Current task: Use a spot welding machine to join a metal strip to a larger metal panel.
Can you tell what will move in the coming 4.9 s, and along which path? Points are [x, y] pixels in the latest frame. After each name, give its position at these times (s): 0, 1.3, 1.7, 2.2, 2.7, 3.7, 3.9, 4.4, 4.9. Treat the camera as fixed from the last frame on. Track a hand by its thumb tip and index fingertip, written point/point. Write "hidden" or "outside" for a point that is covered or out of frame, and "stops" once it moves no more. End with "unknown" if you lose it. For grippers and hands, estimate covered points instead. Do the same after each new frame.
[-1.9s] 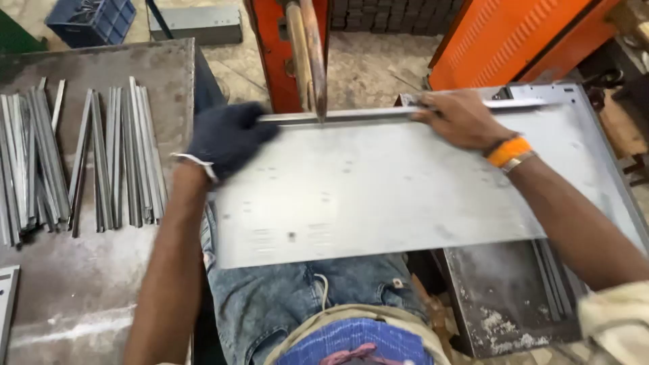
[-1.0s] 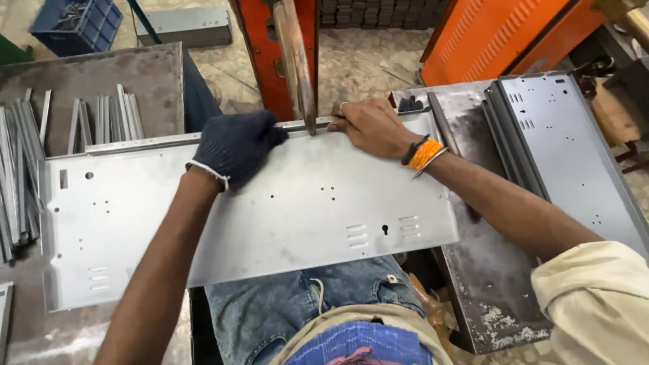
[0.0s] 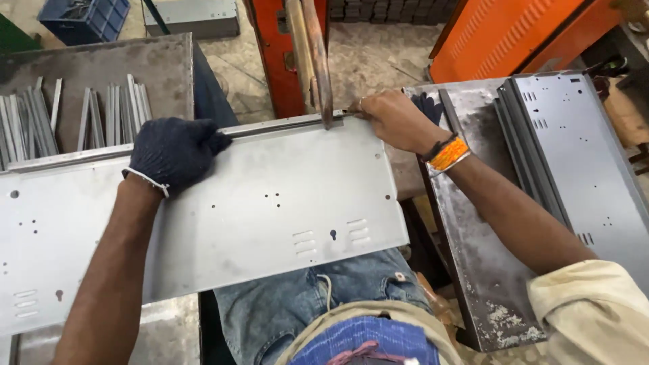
grey perforated metal panel: [193, 221] [274, 250] [198, 277] outside [105, 324] stops
grey perforated metal panel: [580, 167] [580, 167] [580, 167] [580, 167] [580, 167] [627, 179] [644, 153] [568, 240] [404, 181]
long metal guide bar: [188, 140] [284, 187] [354, 177] [255, 198] [381, 200] [597, 183] [643, 161] [498, 266] [353, 203]
left hand: [221, 144]/[211, 139] [294, 200]/[280, 188] [163, 229]/[166, 224] [45, 322]/[33, 319] [359, 187]/[369, 188] [446, 182]/[451, 189] [451, 187]/[455, 195] [409, 212]/[474, 253] [343, 183]/[360, 174]
right hand: [376, 120]/[363, 115] [316, 191]/[320, 169] [385, 187]/[387, 175] [304, 202]/[307, 192] [387, 215]/[395, 204] [559, 176]/[577, 171] [621, 162]/[621, 159] [530, 272]/[511, 261] [354, 182]/[353, 178]

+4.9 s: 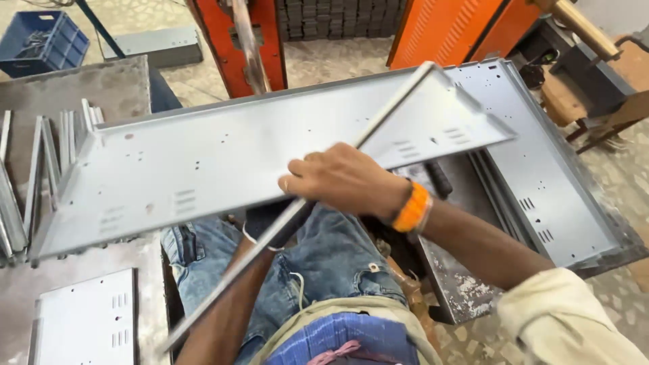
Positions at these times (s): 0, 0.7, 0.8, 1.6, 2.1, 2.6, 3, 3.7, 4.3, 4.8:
grey perforated metal panel: [274, 157] [261, 130] [255, 130] [263, 135] [260, 138] [262, 135] [264, 137] [265, 131] [277, 140] [263, 133]
long metal guide bar: [299, 206] [451, 136] [442, 86] [278, 74] [293, 73] [287, 70] [288, 72] [281, 70] [270, 76] [261, 77]
thin metal strip: hidden hidden hidden hidden hidden hidden [101, 165] [80, 162] [189, 131] [267, 88]
left hand: [297, 190]/[315, 181] [295, 199]/[297, 176] [267, 182]/[289, 171] [159, 205]/[155, 199] [121, 227]/[116, 232] [120, 227]/[118, 232] [133, 218]/[123, 226] [88, 226]/[94, 223] [19, 171]/[13, 167] [142, 109]/[109, 106]
right hand: [298, 185]/[296, 182] [444, 148]/[446, 140] [451, 95]/[459, 82] [292, 70]/[301, 70] [297, 75]/[298, 72] [296, 72]/[295, 71] [298, 72]/[298, 72] [293, 71]/[291, 69] [285, 69]/[284, 68] [285, 74]/[284, 71]

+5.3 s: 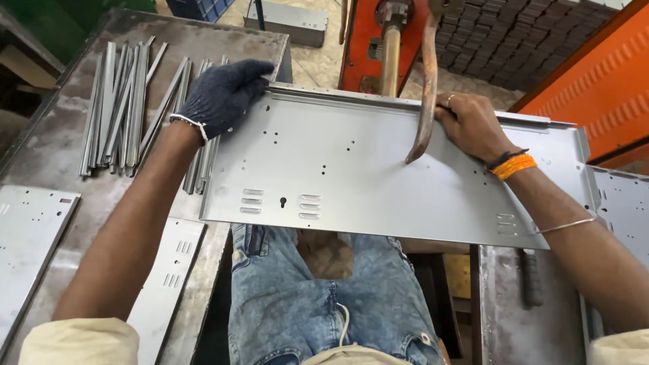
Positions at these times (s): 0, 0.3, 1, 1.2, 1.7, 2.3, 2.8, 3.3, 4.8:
grey perforated metal panel: [396, 167] [398, 169] [398, 171] [401, 194] [414, 244] [449, 235] [477, 250] [528, 257] [385, 226]
long metal guide bar: [406, 103] [415, 104] [415, 107] [422, 125] [433, 168] [475, 163] [492, 179] [535, 179] [412, 151]
thin metal strip: [406, 112] [414, 110] [411, 111] [416, 129] [427, 172] [467, 166] [483, 183] [524, 183] [405, 155]
left hand: [262, 84]/[271, 73] [283, 89]/[290, 70] [279, 93]/[286, 82] [286, 107]/[290, 105] [295, 145]/[295, 139] [343, 136]/[345, 127] [355, 155]/[364, 141] [400, 107]/[403, 125] [284, 130]/[268, 125]
right hand: [436, 111]/[439, 108] [438, 111]/[438, 104] [439, 111]/[449, 116] [444, 129]/[459, 140] [447, 170]/[458, 178] [473, 167]/[488, 166] [489, 186]/[501, 185] [536, 181]/[547, 182] [478, 168]/[489, 170]

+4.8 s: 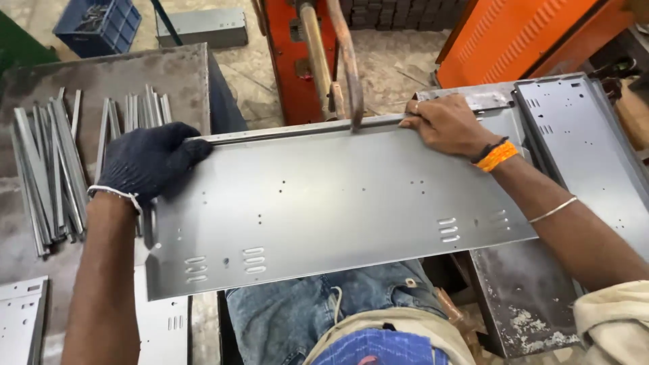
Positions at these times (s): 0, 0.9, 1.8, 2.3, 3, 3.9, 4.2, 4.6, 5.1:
grey perforated metal panel: [340, 203] [303, 218] [292, 221] [272, 221] [229, 240] [237, 263] [287, 261] [278, 271] [236, 282]
long metal guide bar: [340, 125] [289, 138] [275, 146] [252, 142] [212, 157] [215, 184] [279, 193] [288, 206] [354, 176]
thin metal strip: [340, 130] [319, 140] [290, 149] [266, 150] [224, 167] [227, 196] [292, 204] [288, 220] [206, 237]
left hand: [209, 147]/[195, 147] [301, 147]/[278, 147] [316, 144]/[289, 151] [289, 143]/[265, 145] [234, 158]/[217, 160] [251, 181]/[232, 185] [296, 199]/[273, 202] [307, 213]/[288, 204] [222, 231]/[212, 234]
right hand: [404, 120]/[415, 119] [356, 137]/[363, 128] [396, 140]/[382, 121] [393, 133]/[386, 115] [375, 127]/[360, 124] [374, 135]/[367, 133] [361, 188]/[363, 155] [350, 199]/[349, 173] [404, 179]/[408, 168]

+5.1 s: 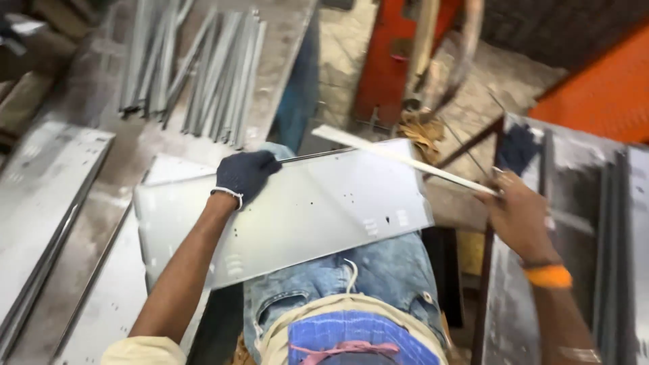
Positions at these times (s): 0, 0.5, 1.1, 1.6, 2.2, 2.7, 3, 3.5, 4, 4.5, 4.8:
grey perforated metal panel: [284, 215] [139, 262] [168, 209] stops
grey perforated metal panel: [639, 243] [639, 243] [639, 243] [639, 243] outside [510, 267] [427, 169] [428, 116] [430, 111] [419, 113] [424, 121]
long metal guide bar: [426, 169] [354, 157] [383, 201] [646, 271] outside [516, 313] [464, 248] [520, 195] [515, 95] [456, 49] [470, 59]
thin metal strip: [279, 162] [82, 239] [138, 195] stops
left hand: [279, 167]/[269, 166] [76, 249]/[67, 250] [367, 180]/[377, 188] [510, 219]/[510, 221] [520, 229]/[518, 237] [462, 224]/[487, 243] [409, 182]/[431, 183] [437, 199]/[442, 183] [424, 170]/[435, 163] [346, 163]/[351, 152] [240, 129]/[236, 128]
right hand: [477, 193]/[487, 184] [396, 185]/[401, 181] [395, 224]/[410, 212] [636, 252]/[636, 247] outside [564, 318]/[545, 294] [459, 229]/[457, 221] [483, 191]/[499, 197] [502, 97]/[506, 94] [478, 51]/[475, 51] [480, 60]/[485, 66]

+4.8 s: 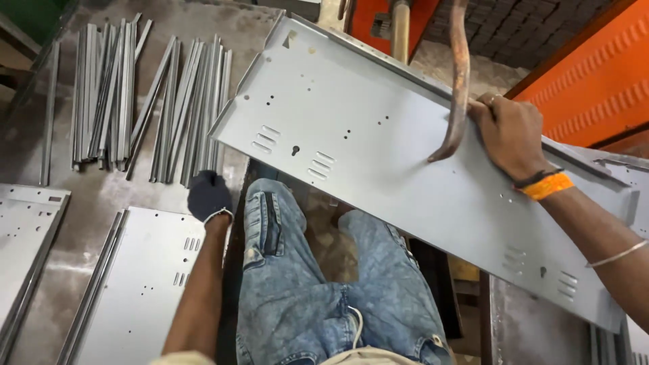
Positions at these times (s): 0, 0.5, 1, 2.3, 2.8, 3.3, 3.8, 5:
grey perforated metal panel: [421, 167] [423, 166] [422, 157] [415, 156] [406, 170] [421, 173] [428, 166] [416, 215]
long metal guide bar: [461, 101] [463, 102] [460, 101] [447, 95] [437, 102] [461, 107] [450, 100] [455, 144]
thin metal strip: hidden [214, 113] [201, 126] [144, 72] [323, 138] [443, 113] [438, 104] [444, 147]
left hand: [221, 176]/[217, 175] [215, 178]/[209, 181] [202, 192]/[195, 195] [99, 177]/[106, 185] [184, 126]/[171, 123] [328, 92]/[316, 84] [288, 91]/[294, 84] [301, 133]/[299, 120]
right hand: [472, 104]/[476, 108] [467, 101]/[467, 103] [464, 106]/[466, 100] [464, 100]/[471, 103] [452, 99]/[457, 102] [456, 111]/[457, 104] [464, 106]/[475, 109] [454, 148]/[472, 155]

